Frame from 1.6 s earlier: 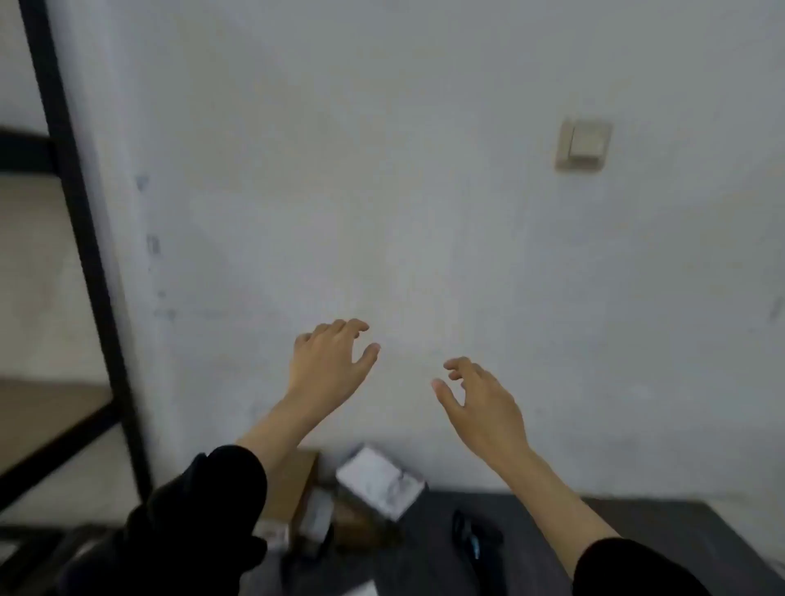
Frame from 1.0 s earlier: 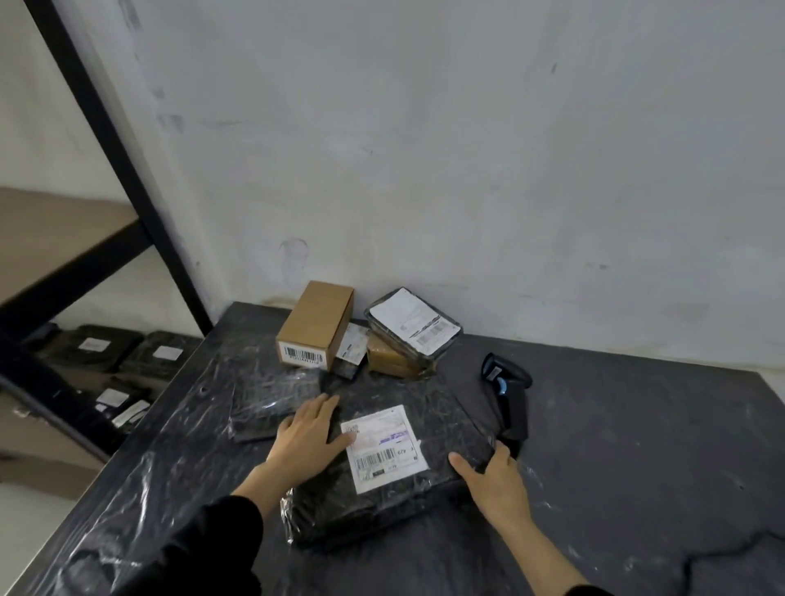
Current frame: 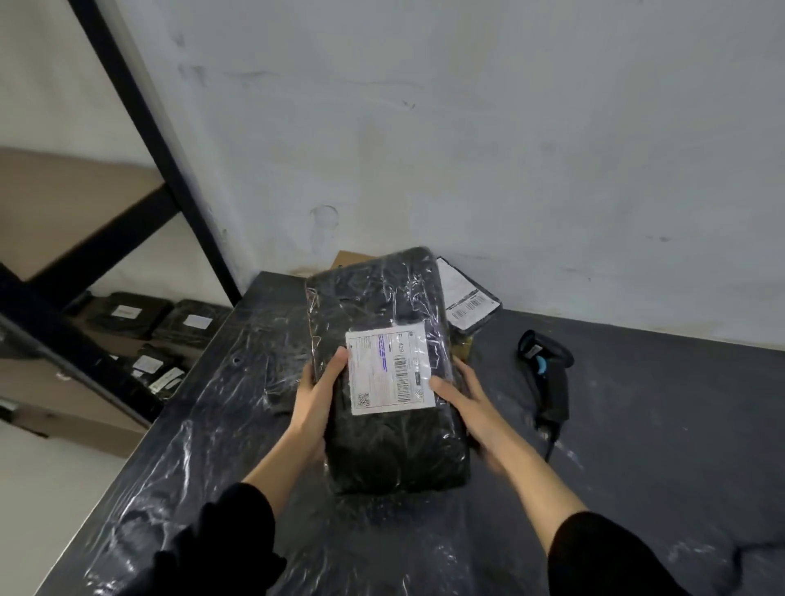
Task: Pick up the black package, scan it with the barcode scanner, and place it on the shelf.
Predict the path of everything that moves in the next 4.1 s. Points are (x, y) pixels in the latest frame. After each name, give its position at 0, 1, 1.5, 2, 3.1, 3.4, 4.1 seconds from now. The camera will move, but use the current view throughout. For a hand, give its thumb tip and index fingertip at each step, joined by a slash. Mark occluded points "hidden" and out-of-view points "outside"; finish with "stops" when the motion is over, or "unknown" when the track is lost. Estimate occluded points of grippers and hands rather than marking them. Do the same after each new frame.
large black wrapped package: (386, 372) (430, 389) (432, 391) (403, 407) stops
black barcode scanner: (547, 375) (547, 365) (571, 378) (510, 440) (497, 460) (501, 472) (506, 477)
left hand: (349, 353)/(339, 356) (387, 337)/(365, 324) (389, 336)/(348, 322) (349, 390)/(297, 389) (346, 381)/(298, 376) (347, 381)/(299, 377) (347, 385)/(303, 380)
right hand: (427, 385)/(440, 354) (541, 385)/(570, 394) (550, 401)/(570, 384) (483, 437)/(490, 444) (493, 427)/(475, 476) (500, 444)/(477, 480) (505, 448)/(485, 491)

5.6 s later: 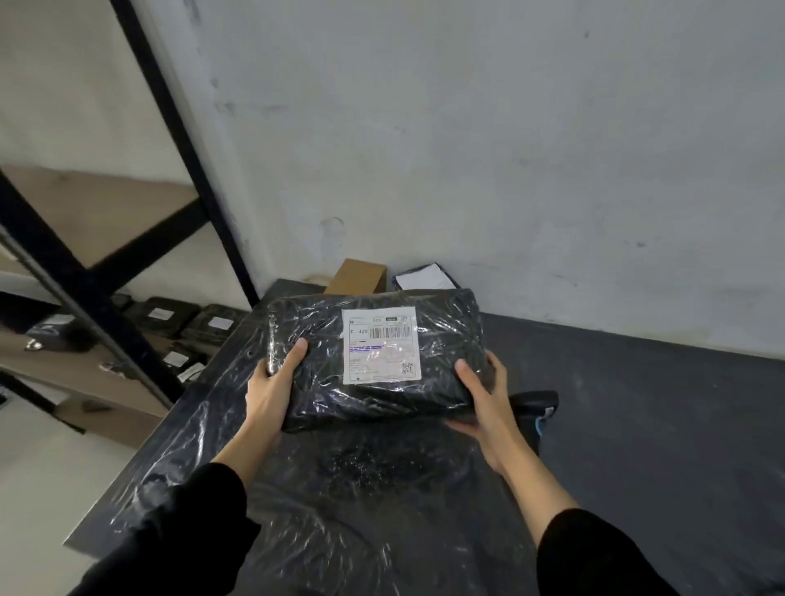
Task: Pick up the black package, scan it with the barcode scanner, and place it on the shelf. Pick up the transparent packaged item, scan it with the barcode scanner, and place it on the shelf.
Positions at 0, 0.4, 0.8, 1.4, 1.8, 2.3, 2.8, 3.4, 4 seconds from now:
large black wrapped package: (375, 356) (254, 320) outside outside (41, 208) (145, 194) (136, 182) (120, 177) (120, 177)
small clear-wrapped labelled package: (299, 365) (299, 365) (299, 365) (299, 365) (299, 365) (299, 365) (299, 365) (299, 365) (318, 363)
left hand: (305, 341)/(279, 357) (82, 361)/(150, 366) outside outside outside outside outside (15, 345)/(10, 353) (296, 396)/(307, 340)
right hand: (452, 365)/(473, 351) (305, 296)/(338, 277) outside/(38, 303) outside outside (18, 199)/(21, 170) (4, 199)/(12, 172) (93, 359)/(112, 370) (326, 371)/(344, 358)

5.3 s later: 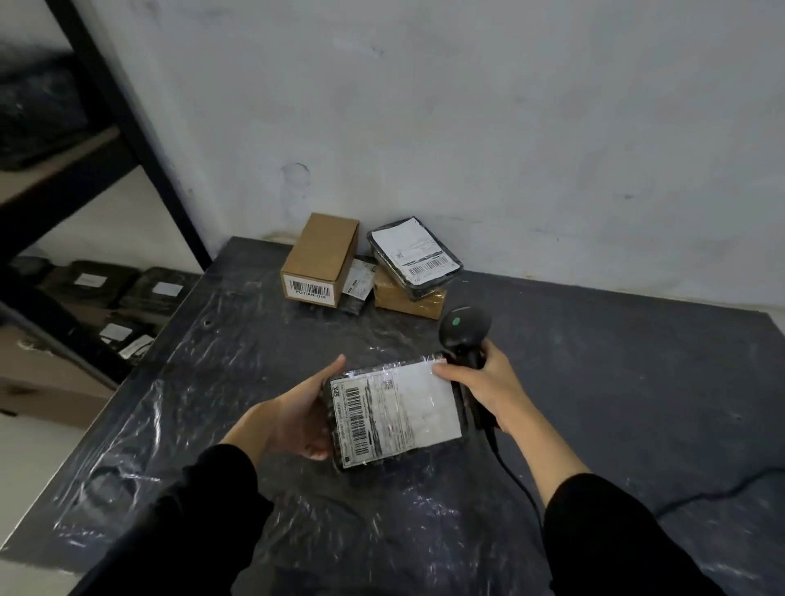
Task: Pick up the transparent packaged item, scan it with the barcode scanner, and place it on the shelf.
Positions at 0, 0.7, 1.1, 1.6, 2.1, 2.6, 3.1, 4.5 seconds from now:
black barcode scanner: (469, 353) (444, 365) (424, 357) (430, 365) (442, 374) (433, 383) (444, 384) (444, 384)
small clear-wrapped labelled package: (395, 412) (373, 336) (368, 354) (369, 351) (353, 359) (312, 357) (26, 340) outside
left hand: (345, 356)/(358, 416) (348, 333)/(324, 317) (342, 335)/(333, 320) (342, 340)/(329, 324) (326, 344)/(308, 343) (269, 337)/(246, 338) outside outside
right hand: (430, 365)/(448, 341) (422, 367)/(428, 371) (400, 363)/(406, 368) (407, 376)/(413, 398) (423, 394)/(436, 383) (402, 394)/(445, 371) (110, 332)/(92, 307) outside

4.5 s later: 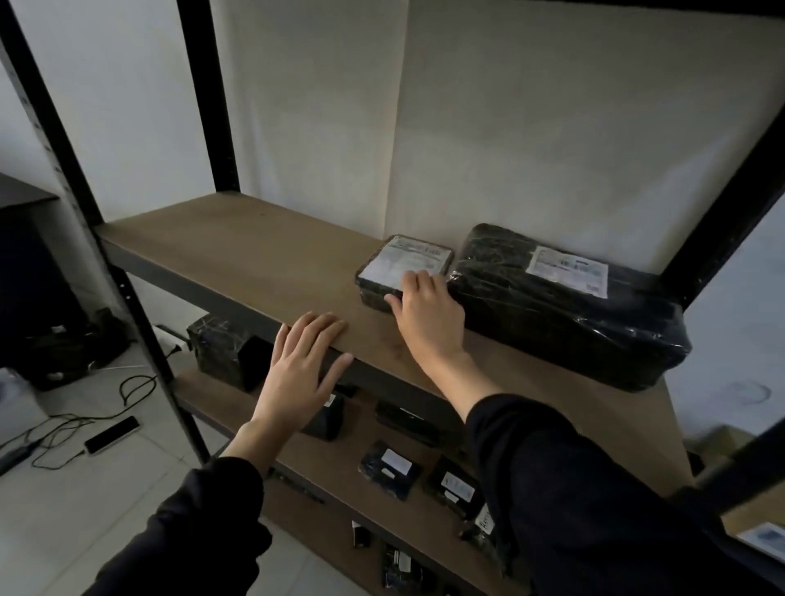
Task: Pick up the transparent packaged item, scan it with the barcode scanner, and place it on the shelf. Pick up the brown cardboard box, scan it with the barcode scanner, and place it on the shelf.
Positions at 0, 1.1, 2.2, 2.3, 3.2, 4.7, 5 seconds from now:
brown cardboard box with barcode: (767, 495) (767, 495) outside outside outside outside outside
left hand: (350, 353)/(342, 324) outside outside/(749, 527) outside/(768, 545) outside outside outside
right hand: (393, 303)/(414, 291) outside outside outside outside outside outside

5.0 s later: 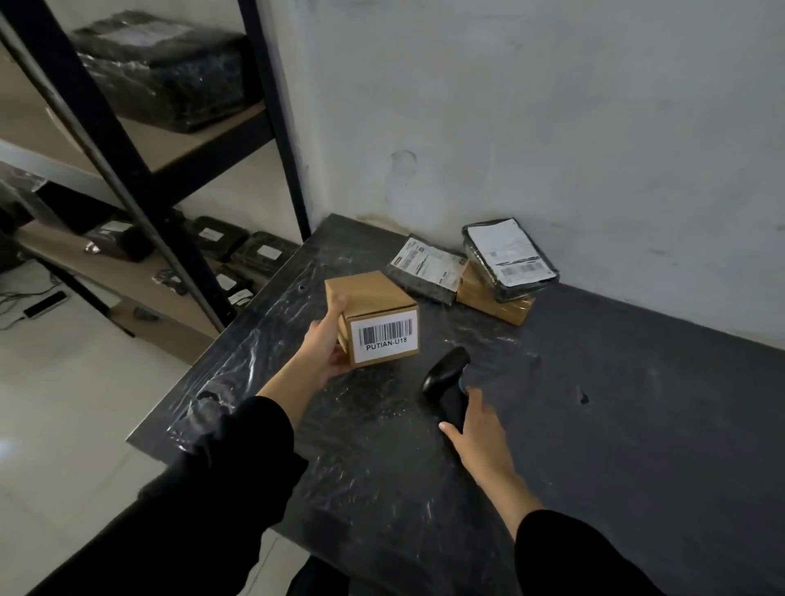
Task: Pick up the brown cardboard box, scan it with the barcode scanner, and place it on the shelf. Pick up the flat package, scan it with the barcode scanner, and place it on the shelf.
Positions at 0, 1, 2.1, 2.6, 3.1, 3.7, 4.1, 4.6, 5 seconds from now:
brown cardboard box with barcode: (373, 317) outside outside (6, 43) stops
flat grey package with white label: (427, 269) (427, 269) (427, 269) (427, 269) (427, 269) (427, 269) (426, 265) (384, 281) (364, 312)
left hand: (345, 298)/(346, 323) outside outside outside outside (318, 285)/(319, 285) (406, 272)/(390, 273) (356, 272)/(349, 270) (327, 272)/(330, 283)
right hand: (441, 422)/(465, 392) outside outside outside outside/(6, 220) (362, 310)/(373, 311) (422, 298)/(439, 279) (410, 338)/(443, 323) (431, 395)/(463, 390)

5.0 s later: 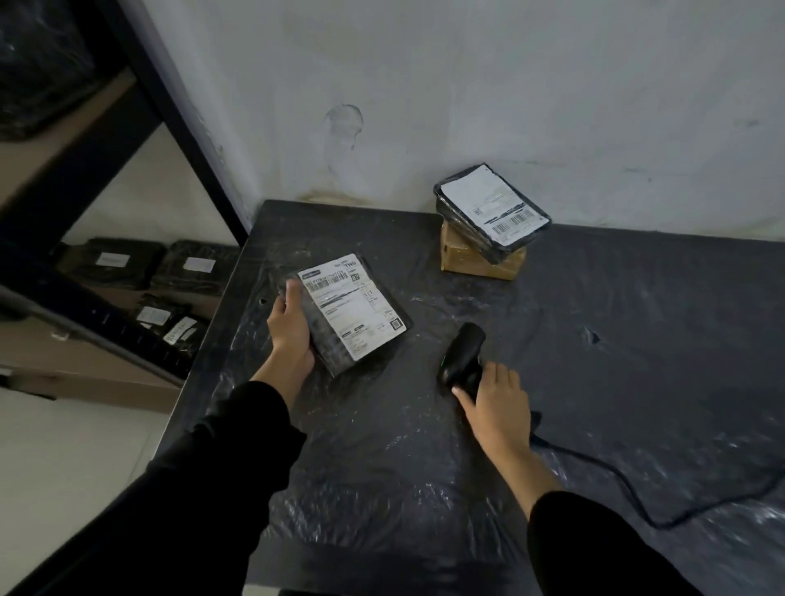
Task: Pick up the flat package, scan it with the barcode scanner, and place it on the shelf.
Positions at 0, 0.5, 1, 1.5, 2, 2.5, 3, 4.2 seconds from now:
black barcode scanner: (470, 369) (413, 335) (434, 318) (435, 357) (408, 382) stops
flat grey package with white label: (350, 312) (353, 309) (366, 302) (344, 325) (279, 340) outside outside outside
left hand: (294, 280)/(298, 289) (308, 276)/(327, 279) (321, 272)/(344, 274) (293, 287)/(310, 296) (204, 294)/(233, 298) outside outside outside
right hand: (454, 385)/(483, 368) (400, 347)/(407, 348) (417, 331)/(423, 341) (429, 392)/(446, 366) (371, 355)/(396, 325) (10, 318)/outside outside outside

